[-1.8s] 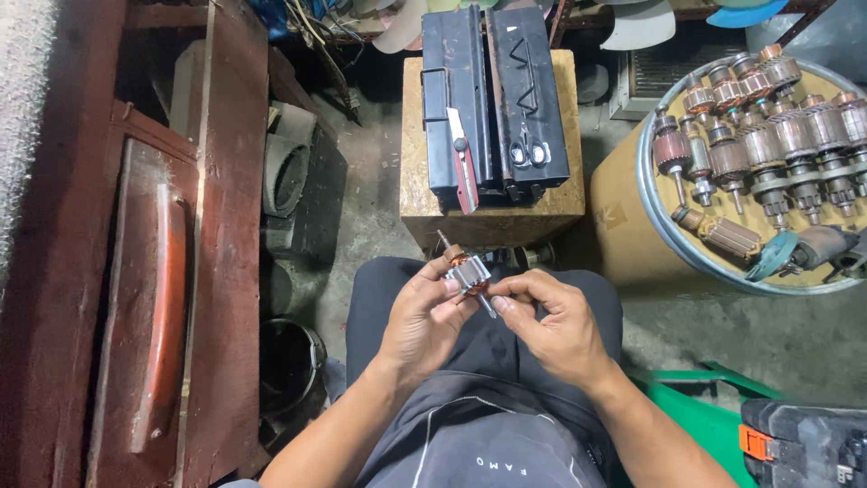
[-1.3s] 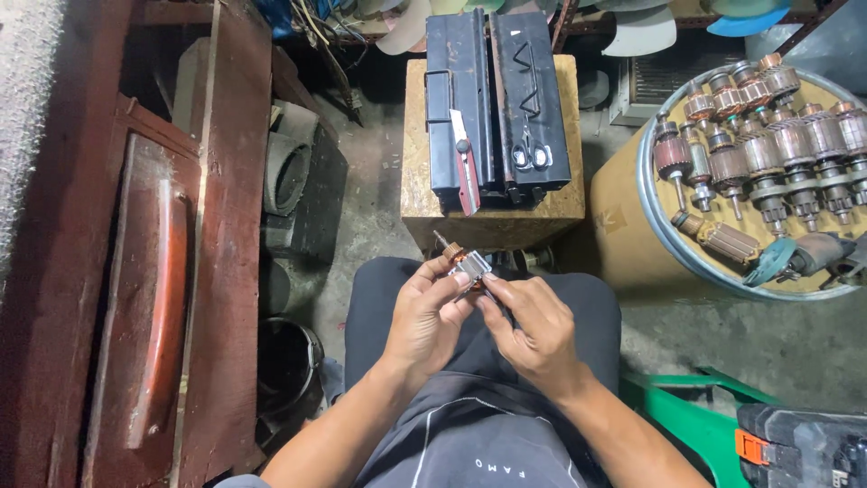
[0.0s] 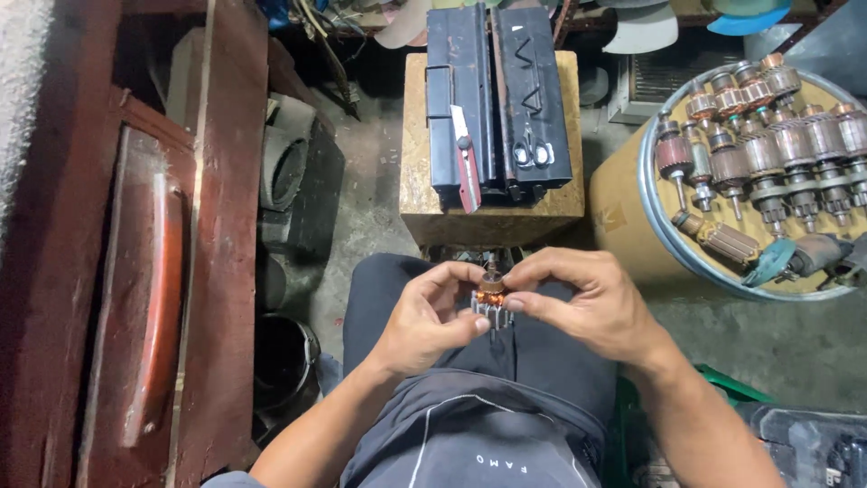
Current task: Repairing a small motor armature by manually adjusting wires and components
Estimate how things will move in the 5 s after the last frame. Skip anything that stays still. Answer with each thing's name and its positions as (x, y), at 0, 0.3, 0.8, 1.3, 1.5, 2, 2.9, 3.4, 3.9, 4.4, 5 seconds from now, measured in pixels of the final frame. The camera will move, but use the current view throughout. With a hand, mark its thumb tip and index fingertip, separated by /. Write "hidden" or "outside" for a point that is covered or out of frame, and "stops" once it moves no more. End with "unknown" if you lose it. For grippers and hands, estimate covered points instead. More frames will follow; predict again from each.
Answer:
small copper-wound motor armature: (492, 304) (492, 307) (492, 299) (483, 285) (491, 278) (473, 261) (482, 284) (486, 290) (488, 293) stops
left hand: (489, 327)/(482, 283) (490, 328)/(488, 287) (492, 319)/(488, 279) (489, 302)/(479, 262) (497, 292)/(486, 256) (463, 267)/(468, 245) (493, 286)/(486, 272) (497, 296)/(487, 275) (503, 302)/(487, 273) (503, 300)/(489, 272) (490, 291)/(495, 283)
right hand: (509, 297)/(506, 288) (512, 298)/(511, 301) (510, 289)/(514, 295) (498, 271)/(502, 276) (509, 262)/(506, 253) (502, 311)/(492, 303) (507, 278)/(500, 278) (506, 274)/(504, 272) (507, 270)/(505, 271) (506, 274)/(506, 272) (502, 267)/(507, 266)

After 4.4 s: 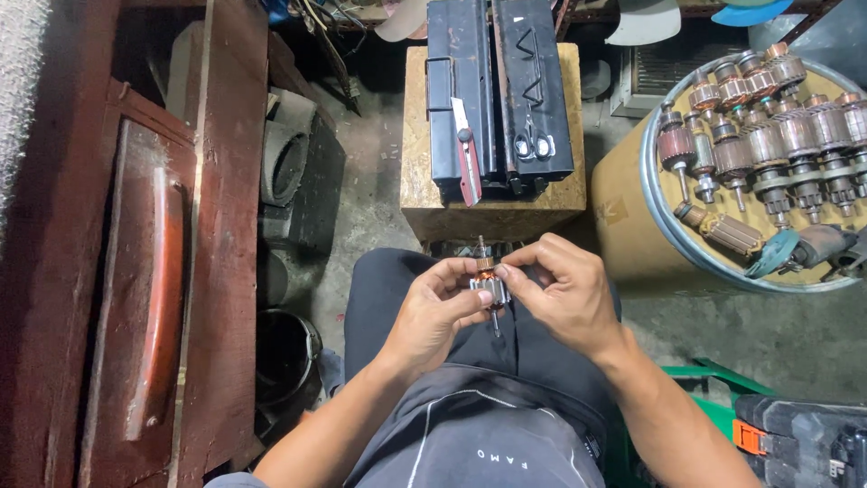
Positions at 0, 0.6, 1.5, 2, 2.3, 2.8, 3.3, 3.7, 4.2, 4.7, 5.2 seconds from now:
small copper-wound motor armature: (488, 289) (492, 289) (490, 296) (489, 301) (486, 303) (482, 300) (472, 285) (470, 293) (467, 287) (470, 275) (478, 271)
left hand: (500, 295)/(487, 268) (488, 287)/(493, 279) (487, 305)/(488, 268) (477, 307)/(487, 270) (470, 310)/(485, 274) (465, 308)/(479, 272) (454, 292)/(478, 259) (452, 297)/(479, 264) (450, 293)/(477, 260) (454, 286)/(479, 252) (467, 276)/(478, 255)
right hand: (503, 269)/(504, 267) (499, 263)/(504, 262) (509, 273)/(514, 278) (511, 277)/(512, 277) (512, 285)/(511, 280) (503, 289)/(503, 282) (514, 284)/(505, 280) (514, 289)/(501, 280) (514, 297)/(498, 288) (515, 296)/(501, 293) (509, 292)/(496, 291)

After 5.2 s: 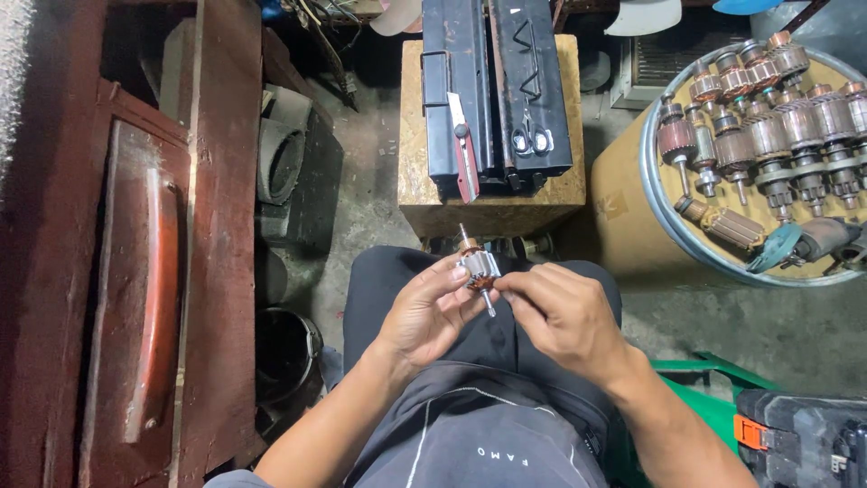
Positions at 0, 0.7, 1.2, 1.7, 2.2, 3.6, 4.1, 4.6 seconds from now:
small copper-wound motor armature: (477, 267) (478, 275) (482, 285) (483, 290) (484, 295) (491, 297) stops
left hand: (466, 272)/(477, 251) (491, 277)/(481, 263) (495, 299)/(480, 263) (489, 306)/(482, 264) (489, 309)/(485, 267) (490, 310)/(489, 266) (481, 312)/(488, 270) (474, 316)/(486, 274)
right hand: (508, 288)/(495, 287) (509, 281)/(501, 279) (506, 271)/(504, 273) (505, 270)/(508, 274) (501, 276)/(507, 279) (510, 275)/(515, 279) stops

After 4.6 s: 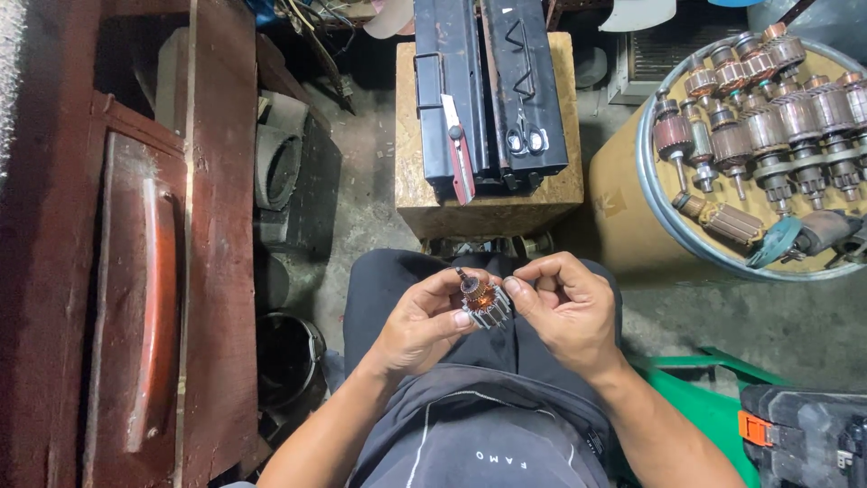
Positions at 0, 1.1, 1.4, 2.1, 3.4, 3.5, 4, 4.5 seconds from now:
small copper-wound motor armature: (485, 304) (471, 269) (469, 266) (460, 261) (460, 263) stops
left hand: (472, 317)/(482, 275) (455, 281)/(475, 250) (452, 277)/(470, 249) (445, 268)/(466, 249) (443, 272)/(469, 242) (445, 270)/(469, 245) (445, 269)/(462, 247) (455, 272)/(462, 251)
right hand: (511, 281)/(518, 277) (503, 301)/(499, 290) (503, 296)/(496, 287) (494, 312)/(497, 279) (487, 315)/(487, 270) (487, 314)/(486, 267) (486, 317)/(479, 269) (491, 314)/(472, 275)

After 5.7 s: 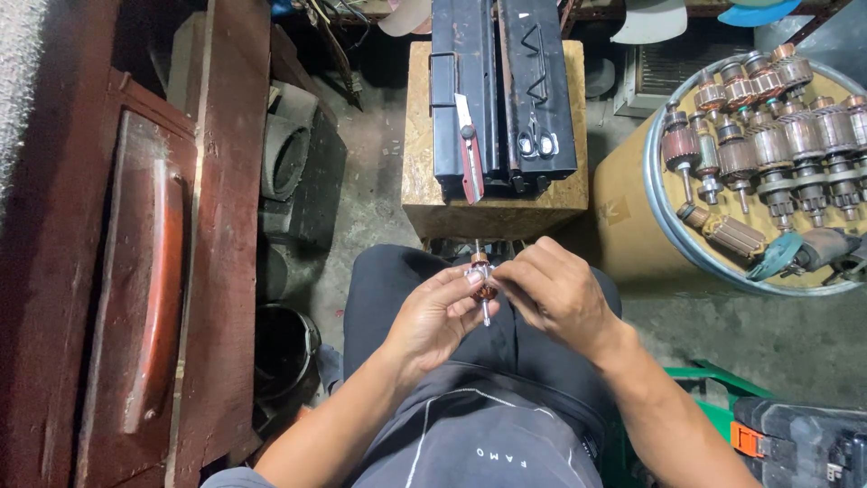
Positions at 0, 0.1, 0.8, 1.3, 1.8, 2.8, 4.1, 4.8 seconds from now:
small copper-wound motor armature: (481, 278) (481, 278) (482, 277) (484, 284) (488, 290) (485, 299) (473, 268) (483, 286)
left hand: (482, 275)/(481, 270) (482, 276)/(481, 269) (485, 278)/(481, 269) (498, 297)/(482, 265) (492, 303)/(487, 264) (468, 313)/(484, 270) (456, 279)/(478, 255) (487, 283)/(484, 275)
right hand: (495, 273)/(493, 274) (496, 273)/(496, 271) (496, 270)/(500, 269) (500, 268)/(501, 268) (508, 271)/(515, 273) (518, 279)/(525, 283) (506, 298)/(502, 291) (519, 301)/(509, 303)

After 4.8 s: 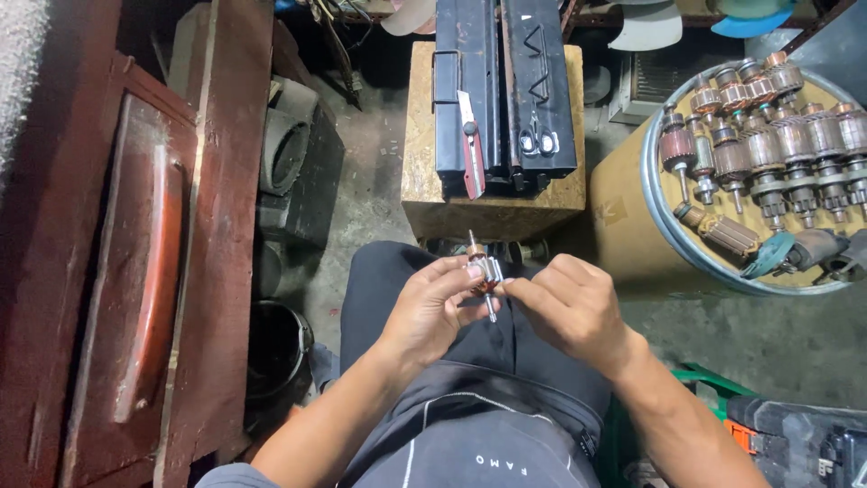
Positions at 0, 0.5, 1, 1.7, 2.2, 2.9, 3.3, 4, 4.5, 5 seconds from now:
small copper-wound motor armature: (482, 271) (486, 290) (483, 290) (481, 287) (486, 290) (488, 299) (480, 291) (473, 264) (476, 263) (478, 273)
left hand: (486, 269)/(483, 263) (496, 288)/(484, 274) (490, 286)/(484, 277) (495, 289)/(484, 271) (495, 305)/(491, 267) (476, 313)/(486, 271) (467, 301)/(482, 262) (458, 276)/(481, 245) (468, 265)/(471, 255) (488, 273)/(474, 261)
right hand: (518, 284)/(508, 286) (509, 283)/(507, 283) (505, 277)/(508, 276) (500, 267)/(505, 270) (509, 274)/(513, 277) (516, 277)/(525, 277) (513, 284)/(516, 283) (508, 288)/(501, 281) (511, 281)/(496, 283) (507, 270)/(502, 271)

